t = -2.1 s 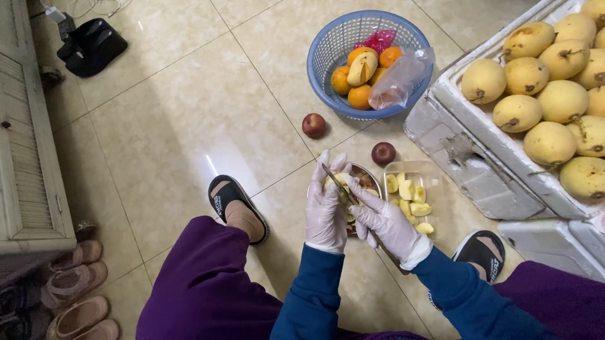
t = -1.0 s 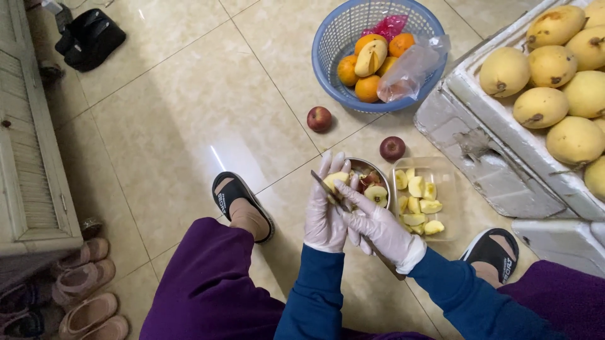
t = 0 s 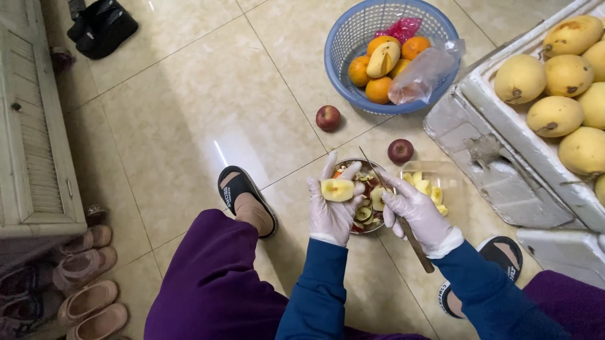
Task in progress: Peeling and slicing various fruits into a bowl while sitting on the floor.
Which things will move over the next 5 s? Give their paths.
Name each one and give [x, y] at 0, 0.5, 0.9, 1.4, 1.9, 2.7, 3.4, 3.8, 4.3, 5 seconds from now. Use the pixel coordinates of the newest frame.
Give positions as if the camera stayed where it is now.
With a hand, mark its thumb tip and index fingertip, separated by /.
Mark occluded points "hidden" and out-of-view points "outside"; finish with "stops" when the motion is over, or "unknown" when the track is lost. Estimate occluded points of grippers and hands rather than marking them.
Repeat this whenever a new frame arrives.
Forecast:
kitchen knife with wooden handle: [396, 210] [372, 219] [383, 217] [373, 222] [368, 216] [364, 215] [364, 216] [368, 214] [362, 215] [390, 218]
peeled apple wedge: [337, 190] [344, 200] [343, 191] [344, 194] [345, 196] [346, 195] [341, 193] [349, 195] stops
left hand: [305, 178]/[332, 156] [327, 173]/[365, 174] [325, 176]/[344, 156] [327, 171]/[361, 163] [332, 175]/[366, 171] [328, 178]/[358, 171] [322, 172]/[352, 166] [328, 175]/[355, 171] [330, 180]/[353, 176] [326, 182]/[348, 178]
right hand: [386, 192]/[382, 170] [362, 234]/[348, 193] [370, 223]/[359, 189] [359, 230]/[351, 195] [355, 224]/[348, 196] [354, 223]/[351, 195] [351, 220]/[345, 184] [357, 219]/[350, 194] [355, 220]/[350, 196] [365, 206]/[360, 179]

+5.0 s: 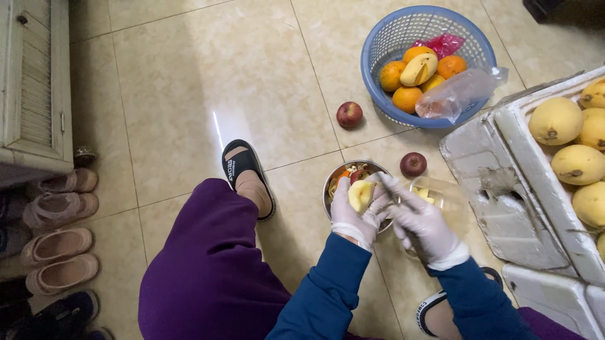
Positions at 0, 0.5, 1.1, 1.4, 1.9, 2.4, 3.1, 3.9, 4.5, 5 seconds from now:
kitchen knife with wooden handle: [406, 227] [397, 238] [404, 241] [405, 239] [405, 239] [403, 243] [414, 235] [404, 245] [474, 220] [471, 214]
peeled apple wedge: [360, 195] [348, 191] [353, 192] [354, 193] [355, 193] [354, 193] [342, 192] [334, 194] hidden hidden
left hand: [341, 177]/[364, 178] [330, 166]/[361, 170] [346, 166]/[374, 174] [348, 167]/[372, 177] [350, 165]/[368, 173] [351, 166]/[370, 174] [331, 170]/[357, 175] [315, 178]/[337, 182] [385, 197]/[387, 204] [385, 200]/[395, 189]
right hand: [385, 209]/[383, 182] [387, 224]/[378, 197] [400, 218]/[380, 212] [400, 219]/[380, 215] [401, 219]/[381, 218] [399, 221]/[376, 225] [407, 208]/[396, 200] [390, 205]/[386, 200] [482, 198]/[475, 204] [478, 192]/[472, 203]

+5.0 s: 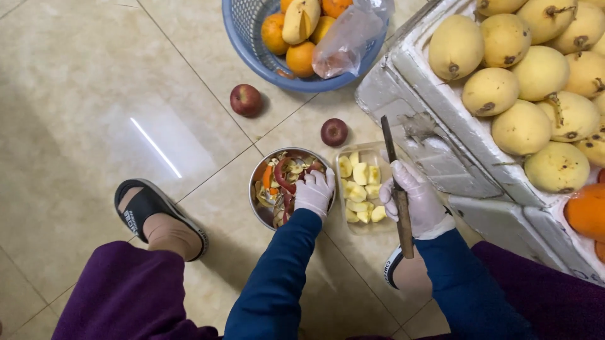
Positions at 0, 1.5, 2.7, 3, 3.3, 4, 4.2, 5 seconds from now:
kitchen knife with wooden handle: [397, 187] [329, 310] [334, 269] [332, 266] [329, 261] [318, 218] [314, 225] [299, 245]
large peeled apple piece: hidden [293, 226] [307, 217] [302, 213] [298, 213] [253, 213] [254, 210] [274, 201]
left hand: [321, 180]/[327, 166] [260, 202]/[288, 199] [321, 216]/[303, 193] [322, 221]/[299, 194] [318, 220]/[299, 196] [234, 202]/[248, 185] [222, 203]/[252, 185] [224, 191]/[265, 178]
right hand: [398, 160]/[395, 173] [306, 315]/[300, 227] [321, 254]/[328, 196] [320, 248]/[320, 196] [319, 240]/[311, 196] [300, 193]/[302, 180] [293, 199]/[305, 184] [273, 232]/[277, 188]

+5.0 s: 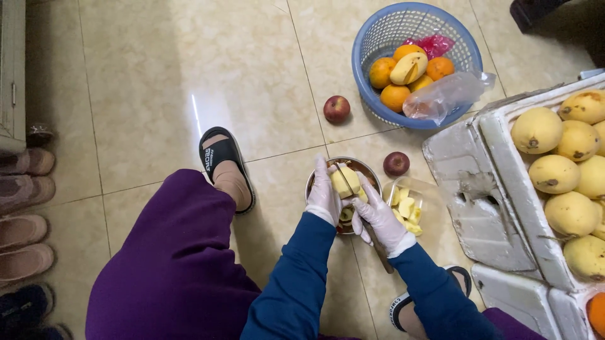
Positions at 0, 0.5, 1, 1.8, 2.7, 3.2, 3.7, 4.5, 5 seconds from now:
kitchen knife with wooden handle: [364, 217] [365, 218] [362, 217] [372, 216] [367, 215] [374, 220] [374, 216] [374, 221] [397, 241]
large peeled apple piece: [345, 182] [347, 179] [347, 180] [345, 189] [345, 192] [357, 192] [356, 190] [358, 199] [362, 196]
left hand: [315, 156]/[343, 163] [354, 168]/[341, 166] [357, 170]/[342, 169] [338, 171]/[348, 174] [336, 177]/[359, 184] [351, 181]/[375, 189] [358, 180]/[381, 189] [358, 173]/[378, 184] [355, 171]/[373, 173]
right hand: [354, 196]/[361, 170] [353, 197]/[364, 172] [354, 196]/[365, 175] [381, 182]/[374, 223] [344, 222]/[351, 181] [343, 225]/[358, 185] [362, 223]/[367, 191] [365, 223]/[373, 186] [386, 216]/[388, 178]

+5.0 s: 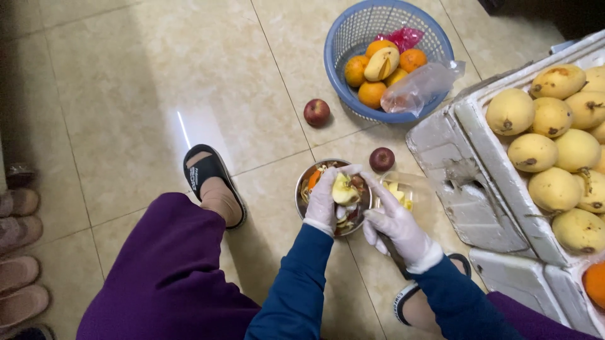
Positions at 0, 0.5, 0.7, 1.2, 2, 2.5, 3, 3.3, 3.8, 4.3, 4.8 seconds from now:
kitchen knife with wooden handle: [380, 231] [370, 209] [369, 205] [371, 204] [377, 198] [375, 216] [372, 210] [372, 208] [375, 207] [369, 218] [350, 214]
large peeled apple piece: [345, 190] [356, 182] [359, 181] [360, 179] [361, 179] [361, 180] [362, 181] [362, 182] [359, 187] [321, 176] [334, 176]
left hand: [335, 167]/[353, 166] [336, 165]/[355, 147] [346, 163]/[359, 145] [361, 168]/[363, 148] [366, 179]/[355, 152] [367, 201]/[368, 151] [363, 203]/[368, 155] [365, 204]/[372, 158] [366, 207]/[367, 160] [313, 180]/[328, 152] [332, 182]/[342, 150]
right hand: [366, 208]/[365, 170] [359, 202]/[367, 168] [354, 203]/[365, 167] [344, 205]/[358, 170] [360, 204]/[368, 170] [348, 221]/[364, 171] [359, 215]/[364, 179] [361, 209]/[365, 178] [365, 208]/[368, 179] [362, 203]/[362, 173] [333, 214]/[341, 177]

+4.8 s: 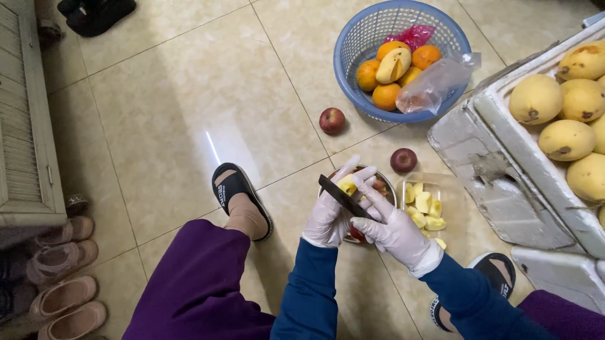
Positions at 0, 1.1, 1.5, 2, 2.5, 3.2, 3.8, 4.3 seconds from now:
kitchen knife with wooden handle: [370, 220] [384, 205] [398, 222] [395, 216] [379, 223] [372, 221] [375, 217] [392, 212]
large peeled apple piece: [347, 184] [354, 187] [343, 186] [345, 190] [346, 196] [348, 201] stops
left hand: [344, 191]/[354, 157] [352, 193]/[362, 157] [325, 176]/[349, 157] [321, 176]/[352, 162] [324, 160]/[373, 175] [342, 163]/[362, 184] [340, 173]/[372, 181] [337, 173]/[360, 174]
right hand: [352, 221]/[357, 183] [369, 203]/[368, 177] [386, 208]/[383, 175] [388, 205]/[379, 179] [360, 237]/[355, 194] [362, 220]/[357, 195] [353, 226]/[354, 187] [382, 191]/[383, 167]

